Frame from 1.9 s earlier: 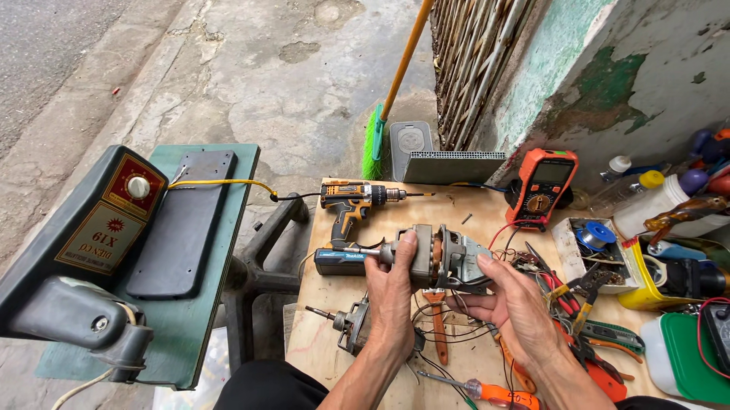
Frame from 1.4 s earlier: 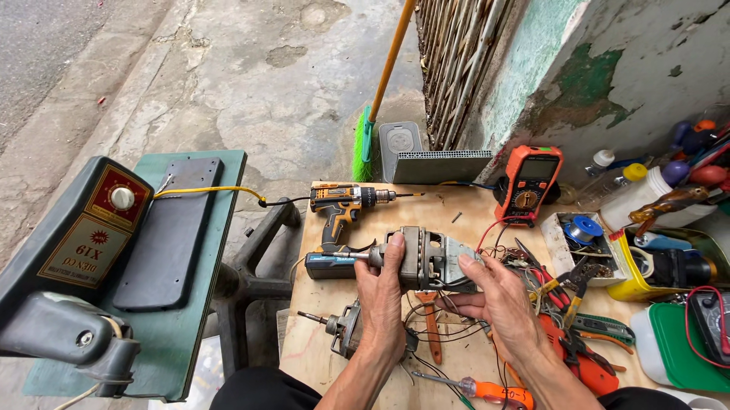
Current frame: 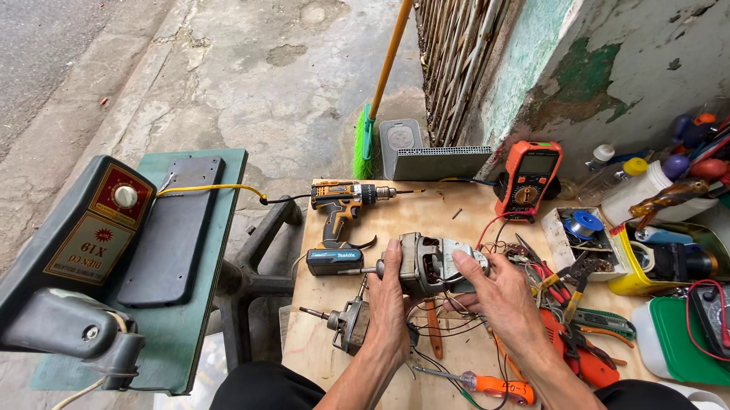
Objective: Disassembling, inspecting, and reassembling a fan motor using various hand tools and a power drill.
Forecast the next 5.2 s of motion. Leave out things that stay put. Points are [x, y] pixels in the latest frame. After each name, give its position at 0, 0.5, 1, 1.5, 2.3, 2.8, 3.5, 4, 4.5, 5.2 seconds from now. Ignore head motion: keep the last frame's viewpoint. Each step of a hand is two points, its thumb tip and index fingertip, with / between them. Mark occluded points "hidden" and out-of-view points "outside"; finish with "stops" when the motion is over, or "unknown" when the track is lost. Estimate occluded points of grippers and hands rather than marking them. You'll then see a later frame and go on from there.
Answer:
grey fan motor with gearbox: [431, 266] [430, 258] [432, 255] [428, 254] [429, 256] [437, 256] [451, 256] [453, 257] [447, 257] [434, 267]
left hand: [388, 243]/[398, 261] [368, 248]/[391, 247] [349, 248]/[379, 236] [359, 248]/[378, 241] [355, 245]/[380, 244] [364, 244]/[388, 236] [382, 245]/[398, 248] [392, 247]/[405, 252] [369, 249]/[390, 247] [400, 241]/[398, 247]
right hand: [457, 254]/[475, 250] [465, 253]/[459, 257] [474, 253]/[456, 252] [470, 253]/[462, 248] [470, 254]/[466, 258] [477, 255]/[466, 257] [491, 257]/[469, 258] [494, 256]/[470, 258] [490, 255]/[469, 251] [468, 268]/[473, 250]

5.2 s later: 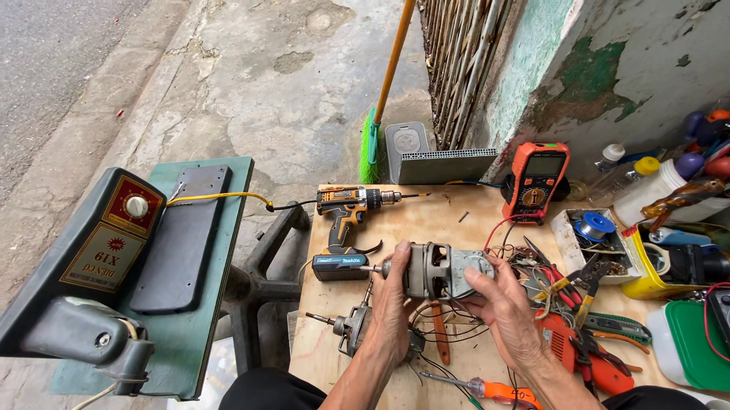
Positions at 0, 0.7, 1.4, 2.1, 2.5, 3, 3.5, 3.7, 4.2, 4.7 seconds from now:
grey fan motor with gearbox: [438, 271] [439, 280] [430, 252] [392, 203] [380, 223] [378, 228] [407, 244] [410, 247] [426, 257] [425, 258]
long metal screw: [463, 216] [463, 216] [463, 216] [463, 216] [463, 216] [463, 216] [464, 204] [465, 198] [443, 238] [437, 236]
left hand: [402, 246]/[402, 251] [411, 251]/[415, 265] [405, 248]/[411, 239] [327, 197]/[371, 192] [335, 203]/[363, 196] [332, 196]/[377, 198] [366, 205]/[399, 213] [369, 208]/[388, 214] [386, 215]/[393, 222] [392, 222]/[392, 225]
right hand: [472, 272]/[478, 254] [455, 282]/[476, 261] [481, 235]/[446, 241] [498, 261]/[480, 247] [486, 351]/[458, 312] [481, 219]/[475, 225] [477, 218]/[469, 219] [466, 212]/[467, 210] [453, 242]/[450, 249] [448, 242]/[445, 244]

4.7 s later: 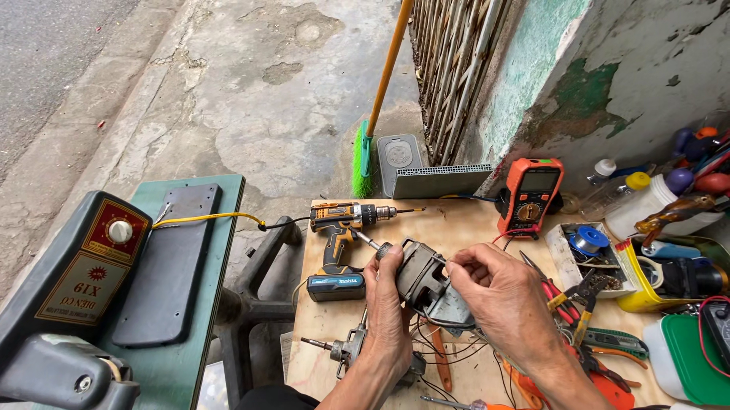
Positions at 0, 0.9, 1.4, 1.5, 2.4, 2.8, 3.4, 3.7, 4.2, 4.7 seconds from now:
grey fan motor with gearbox: [429, 285] [424, 278] [420, 283] [420, 282] [428, 282] [372, 256] [371, 265] [376, 265] [381, 268] [385, 268]
orange-handled scissors: [502, 353] [502, 353] [502, 353] [502, 353] [502, 353] [502, 353] [502, 353] [502, 353] [502, 353] [491, 335]
long metal screw: [440, 262] [422, 287] [419, 290] [419, 287] hidden hidden hidden hidden hidden hidden
left hand: [394, 249]/[393, 250] [388, 252]/[402, 274] [397, 254]/[420, 270] [392, 255]/[417, 270] [389, 254]/[415, 257] [326, 233]/[349, 245] [326, 242]/[351, 253] [332, 242]/[355, 254] [336, 244]/[359, 256] [339, 243]/[362, 257]
right hand: [452, 268]/[449, 270] [444, 294]/[439, 294] [420, 298]/[423, 269] [430, 297]/[430, 272] [450, 281]/[458, 254] [505, 305]/[500, 293] [491, 272]/[478, 270] [505, 282]/[514, 288] [499, 293]/[498, 291] [485, 312]/[483, 312]

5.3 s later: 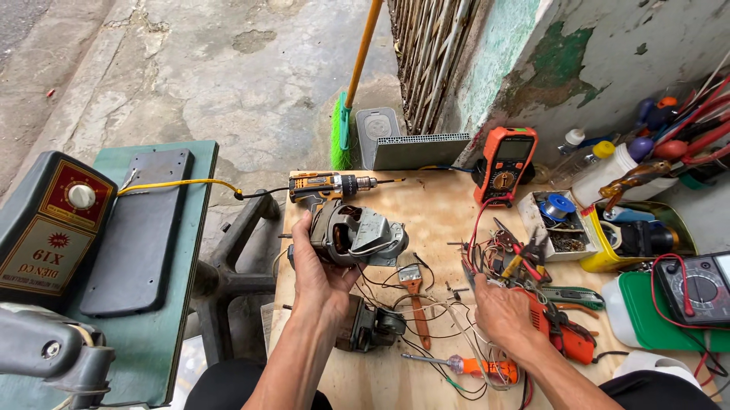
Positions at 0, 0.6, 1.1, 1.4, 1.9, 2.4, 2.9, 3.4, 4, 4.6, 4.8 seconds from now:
grey fan motor with gearbox: [354, 236] [373, 243] [365, 247] [364, 250] [375, 252] [382, 265] [379, 277] [374, 257] [367, 249] [414, 262] [427, 270]
orange battery charger: [532, 314] [550, 329] stops
orange-handled scissors: [470, 277] hidden hidden hidden [509, 317] stops
long metal screw: hidden hidden [456, 246] [433, 227] [423, 227] hidden hidden hidden hidden hidden hidden
long metal screw: hidden hidden hidden hidden hidden hidden hidden hidden hidden [464, 214] [439, 235]
left hand: [309, 216]/[330, 216] [329, 219]/[355, 223] [329, 225]/[361, 220] [337, 228]/[384, 223] [348, 229]/[384, 227] [351, 239]/[383, 238] [356, 257]/[384, 256] [342, 239]/[368, 237] [334, 233]/[364, 230] [374, 232]/[410, 236] [382, 237]/[411, 241]
right hand: [488, 303]/[483, 286] [474, 293]/[463, 287] [464, 270]/[459, 260] [442, 241]/[450, 227] [428, 239]/[435, 225] [439, 246]/[435, 250] [420, 264]/[411, 250] [529, 216]/[521, 205] [467, 249]/[457, 245] [473, 222]/[471, 220] [449, 238]/[448, 244]

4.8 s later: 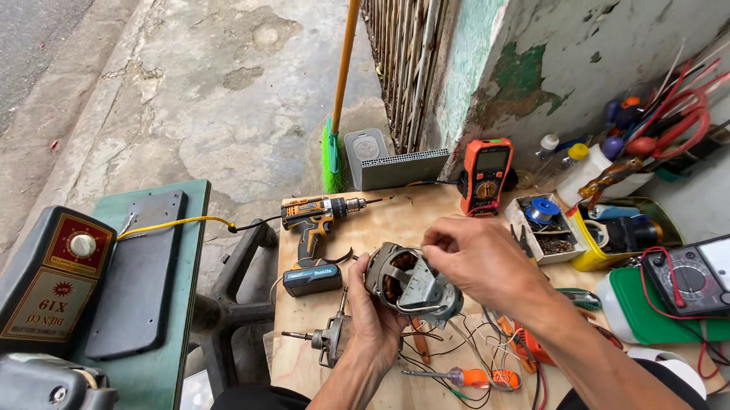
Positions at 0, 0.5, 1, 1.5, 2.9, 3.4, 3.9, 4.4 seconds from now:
grey fan motor with gearbox: [411, 284] [410, 286] [415, 290] [425, 305] [312, 242] [328, 247] [335, 248] [344, 249]
left hand: [364, 256]/[393, 257] [364, 260]/[395, 265] [371, 262]/[400, 267] [393, 262]/[424, 272] [271, 230]/[308, 233] [282, 232]/[318, 238] [287, 234]/[322, 241] [298, 233]/[334, 243]
right hand: [424, 251]/[424, 258] [425, 253]/[422, 257] [424, 255]/[424, 258] [408, 266]/[401, 265] [482, 302]/[480, 298] [498, 284]/[496, 282] [486, 269]/[483, 274] [485, 272]/[484, 280]

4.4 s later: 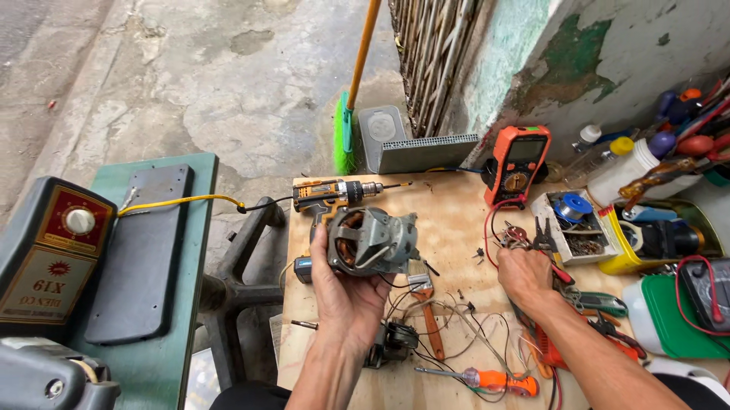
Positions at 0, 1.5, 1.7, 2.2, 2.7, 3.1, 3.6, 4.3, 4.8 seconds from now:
grey fan motor with gearbox: [370, 241] [401, 243] [406, 242] [405, 242] [401, 239] [337, 261] [297, 279] [312, 293] [411, 273]
yellow and black cordless drill: [326, 202] [326, 202] [326, 202] [326, 202] [326, 202] [326, 202] [321, 202] [391, 224] [729, 240]
left hand: [321, 221]/[358, 233] [353, 240]/[406, 240] [361, 236]/[403, 239] [361, 244]/[410, 244] [354, 242]/[408, 237] [287, 257]/[337, 255] [255, 269]/[312, 259] [266, 284]/[332, 278] [364, 249]/[416, 261]
right hand: [506, 267]/[503, 275] [445, 282]/[454, 264] [437, 282]/[451, 268] [438, 292]/[436, 277] [443, 309]/[446, 272] [389, 219]/[377, 233] [306, 231]/[320, 234] [372, 235]/[402, 254] [641, 233]/[640, 205]

